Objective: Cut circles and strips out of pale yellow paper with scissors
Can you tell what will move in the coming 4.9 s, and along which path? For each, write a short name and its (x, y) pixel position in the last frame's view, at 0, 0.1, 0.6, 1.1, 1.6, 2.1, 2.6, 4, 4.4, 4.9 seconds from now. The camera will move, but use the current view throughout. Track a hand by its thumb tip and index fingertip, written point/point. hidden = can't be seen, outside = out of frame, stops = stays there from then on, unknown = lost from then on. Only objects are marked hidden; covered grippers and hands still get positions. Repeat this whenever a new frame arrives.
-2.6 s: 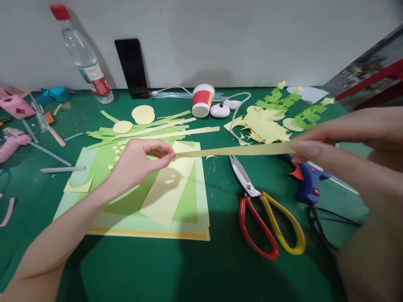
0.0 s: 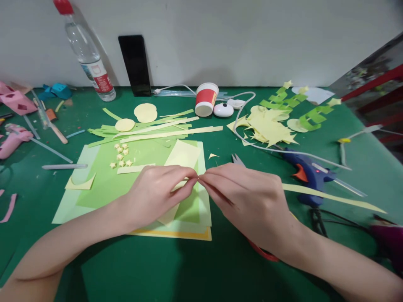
long pale yellow paper strip: (293, 188) (291, 189) (224, 161) (303, 189) (204, 172) (216, 163) (226, 183) (203, 196) (197, 179) (203, 204)
left hand: (194, 181)/(194, 182) (192, 181)/(192, 182) (168, 147)/(172, 146) (196, 182)/(197, 181) (185, 166)/(185, 169) (167, 140)/(170, 134) (192, 184)/(189, 188) (189, 195)/(186, 205) (152, 168)/(149, 179) (197, 208)/(192, 210)
right hand: (209, 179)/(201, 185) (208, 179)/(201, 184) (238, 162)/(232, 170) (212, 179)/(208, 184) (220, 173)/(218, 187) (235, 162)/(230, 171) (204, 178)/(199, 186) (216, 196)/(213, 205) (235, 189)/(240, 195) (218, 206)/(219, 210)

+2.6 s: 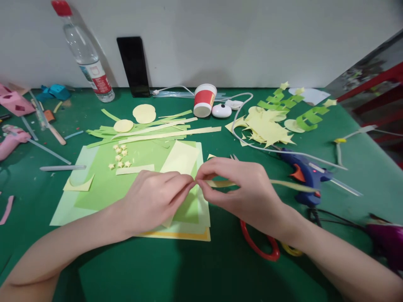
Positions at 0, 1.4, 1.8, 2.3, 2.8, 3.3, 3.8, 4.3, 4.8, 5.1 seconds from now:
long pale yellow paper strip: (224, 184) (201, 197) (195, 180) (201, 205) (173, 156) (202, 174) (202, 182) (198, 181) (203, 177) (190, 184)
left hand: (191, 185)/(187, 189) (187, 197)/(184, 206) (150, 169)/(147, 181) (196, 209)/(191, 211) (155, 168)/(148, 180) (196, 175)/(193, 196) (206, 191)/(211, 202) (206, 190)/(206, 202) (201, 188)/(198, 201) (196, 187)/(187, 208)
right hand: (202, 179)/(197, 187) (214, 197)/(211, 205) (233, 189)/(238, 196) (217, 207)/(218, 211) (252, 168)/(260, 175) (203, 174)/(201, 171) (196, 185)/(193, 182) (198, 181)/(193, 182) (197, 180)/(191, 188) (227, 158)/(246, 176)

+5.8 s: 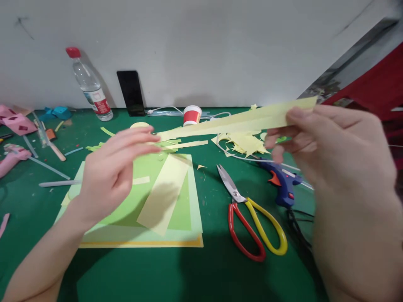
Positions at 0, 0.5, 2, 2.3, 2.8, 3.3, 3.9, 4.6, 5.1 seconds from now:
long pale yellow paper strip: (211, 128) (232, 184) (206, 180) (203, 187) (210, 199) (186, 176) (202, 193) (192, 178) (192, 162)
left hand: (140, 158)/(162, 155) (227, 197)/(224, 177) (198, 181)/(198, 190) (205, 189)/(201, 199) (205, 197)/(199, 212) (177, 176)/(173, 190) (199, 192)/(192, 206) (180, 176)/(178, 191) (181, 166)/(179, 177)
right hand: (274, 118)/(287, 137) (226, 198)/(223, 208) unknown

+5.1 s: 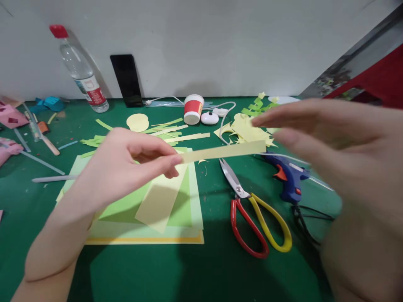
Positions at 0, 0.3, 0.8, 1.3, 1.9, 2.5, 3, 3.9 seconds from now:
long pale yellow paper strip: (192, 156) (201, 171) (212, 167) (213, 165) (233, 158) (265, 129) (284, 152) (284, 181)
left hand: (180, 161)/(177, 174) (191, 171)/(189, 183) (209, 174)/(208, 189) (217, 171)/(217, 184) (210, 182)/(212, 202) (193, 167)/(191, 186) (191, 153)/(205, 148) (193, 159)/(197, 163)
right hand: (277, 131)/(265, 128) (225, 171)/(224, 180) (228, 159)/(238, 164) (225, 145)/(231, 152) (313, 82)/(315, 99) (272, 117)/(284, 121) (214, 152)/(213, 154) (219, 168)/(220, 169)

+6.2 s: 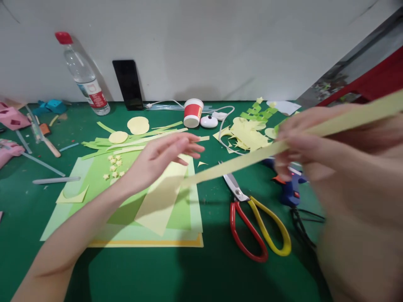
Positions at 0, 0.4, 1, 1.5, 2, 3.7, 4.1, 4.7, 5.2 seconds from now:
long pale yellow paper strip: (283, 144) (266, 131) (220, 183) (204, 154) (214, 188) (204, 153) (199, 169) (207, 164) (196, 188)
left hand: (194, 144)/(203, 145) (194, 163)/(193, 172) (193, 182)/(190, 191) (168, 172)/(163, 192) (185, 197)/(182, 201) (142, 179)/(141, 184) (166, 183)/(164, 156) (154, 179)/(155, 186) (175, 195)/(178, 208)
right hand: (273, 141)/(280, 145) (220, 171)/(221, 181) (208, 172)/(205, 184) (237, 151)/(235, 157) (204, 181)/(199, 185) (217, 156)/(213, 148) (206, 167)/(203, 174) (237, 149)/(236, 152) (198, 186)/(197, 195)

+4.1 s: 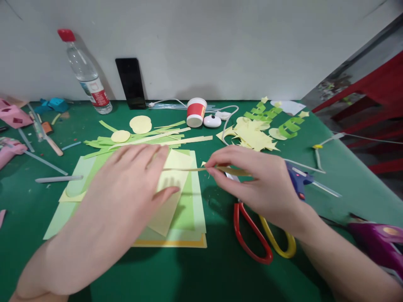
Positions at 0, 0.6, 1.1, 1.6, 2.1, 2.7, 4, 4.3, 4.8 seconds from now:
long pale yellow paper strip: (205, 169) (215, 165) (202, 189) (219, 189) (211, 141) (205, 159) (182, 151) (186, 164) (183, 163)
left hand: (171, 184)/(169, 155) (160, 180)/(160, 186) (180, 195)/(183, 208) (182, 191)/(187, 199) (150, 165)/(155, 165) (174, 170)/(173, 171) (162, 161)/(161, 171) (182, 170)/(175, 177) (172, 168)/(171, 181)
right hand: (212, 167)/(210, 175) (245, 149)/(244, 152) (204, 187)/(204, 196) (213, 181)/(209, 192) (242, 144)/(242, 148) (221, 160)/(219, 169) (241, 151)/(242, 156) (242, 152)/(241, 137) (243, 151)/(243, 158)

